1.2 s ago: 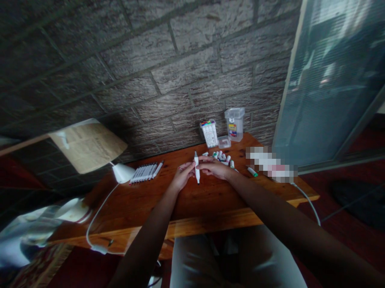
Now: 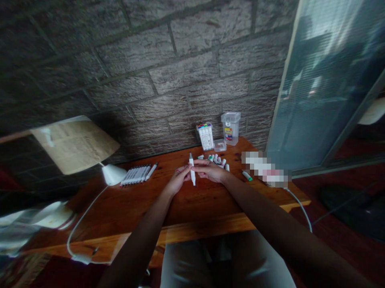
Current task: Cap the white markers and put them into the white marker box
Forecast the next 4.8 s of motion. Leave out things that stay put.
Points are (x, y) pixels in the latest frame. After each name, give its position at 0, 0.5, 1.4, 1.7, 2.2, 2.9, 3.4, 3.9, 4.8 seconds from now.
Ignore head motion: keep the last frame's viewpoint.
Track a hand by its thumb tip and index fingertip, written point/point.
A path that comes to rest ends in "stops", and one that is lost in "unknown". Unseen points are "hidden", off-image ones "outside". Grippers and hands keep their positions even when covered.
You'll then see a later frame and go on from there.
white marker: (192, 169) (190, 170) (189, 170) (190, 169) (189, 170) (190, 169) (186, 168) stops
left hand: (192, 166)/(190, 174) (192, 167)/(192, 170) (193, 169)/(191, 172) (192, 167)/(190, 172) (192, 169)/(189, 173) (190, 168)/(192, 172) (187, 163)/(186, 170) (184, 162)/(187, 167) (187, 163)/(190, 168)
right hand: (193, 170)/(189, 165) (192, 171)/(189, 167) (190, 176)/(192, 172) (191, 175)/(193, 170) (190, 176)/(191, 171) (190, 176)/(190, 172) (189, 168)/(193, 174) (208, 148)/(206, 159) (192, 166)/(198, 173)

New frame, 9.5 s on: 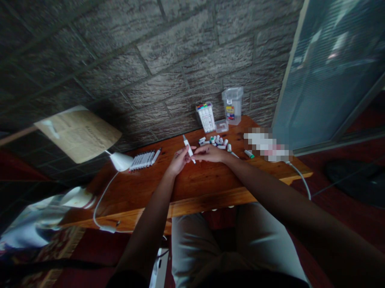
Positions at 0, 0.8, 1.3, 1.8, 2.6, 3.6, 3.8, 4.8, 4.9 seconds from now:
white marker: (189, 149) (191, 150) (191, 151) (197, 150) (195, 151) (193, 154) stops
left hand: (189, 146)/(195, 149) (192, 148)/(197, 150) (193, 149)/(197, 150) (193, 149)/(194, 155) (192, 147)/(190, 155) (194, 153)/(195, 153) stops

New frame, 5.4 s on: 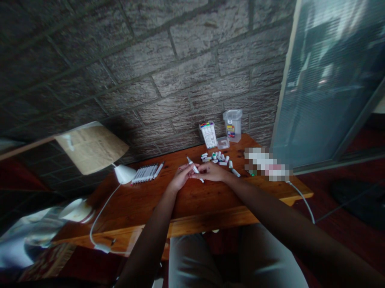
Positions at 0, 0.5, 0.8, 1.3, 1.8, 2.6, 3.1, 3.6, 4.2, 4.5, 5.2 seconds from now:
white marker: (195, 170) (196, 168) (196, 168) (196, 169) (197, 164) (200, 168) (199, 168) (201, 164) (205, 159) (209, 156) (197, 154)
left hand: (194, 165)/(198, 166) (195, 164)/(197, 165) (195, 165)/(196, 167) (195, 167)/(198, 168) (193, 163)/(196, 167) (189, 162)/(191, 169) (190, 163)/(191, 170) (190, 163)/(191, 170) (190, 163)/(192, 170) (194, 164)/(193, 171) (187, 158)/(188, 163)
right hand: (193, 177)/(198, 180) (193, 177)/(193, 177) (194, 178)/(193, 177) (194, 179)/(195, 178) (194, 174)/(195, 175) (193, 175)/(193, 175) (193, 177)/(198, 179) (193, 169)/(198, 174) (197, 159)/(206, 166) (201, 157)/(206, 165) (191, 145)/(196, 155)

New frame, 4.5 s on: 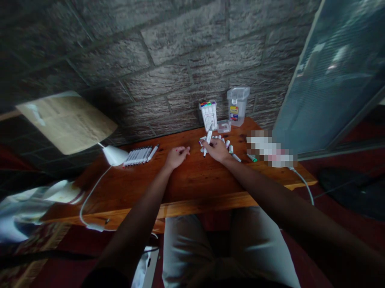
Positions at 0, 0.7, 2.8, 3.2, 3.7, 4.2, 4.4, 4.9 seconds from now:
white marker: (208, 139) (194, 137) (210, 131) (206, 133) (202, 137) (197, 141) stops
left hand: (191, 148)/(189, 154) (183, 140)/(184, 147) unknown
right hand: (199, 140)/(204, 149) (188, 126)/(194, 137) (198, 132)/(206, 143) (196, 134)/(204, 144) (194, 141)/(204, 150) (189, 141)/(199, 153) (190, 141)/(199, 153) (192, 140)/(202, 153)

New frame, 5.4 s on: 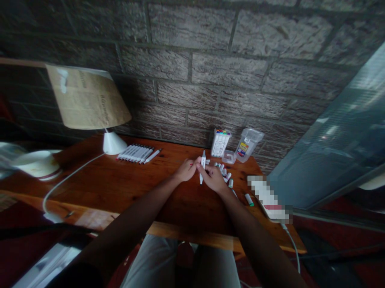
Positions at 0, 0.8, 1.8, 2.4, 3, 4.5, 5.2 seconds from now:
white marker: (203, 166) (202, 165) (202, 166) (202, 167) (202, 168) (190, 157) (189, 156)
left hand: (200, 158)/(196, 172) (200, 161)/(201, 169) (181, 152)/(172, 150) (177, 151)/(166, 150) (193, 156)/(194, 158) (189, 148)/(188, 157) (191, 148)/(189, 157)
right hand: (196, 166)/(204, 177) (195, 167)/(204, 177) (196, 166)/(206, 177) (197, 166)/(207, 177) (195, 167)/(206, 177) (220, 159)/(220, 158) (223, 158)/(223, 158)

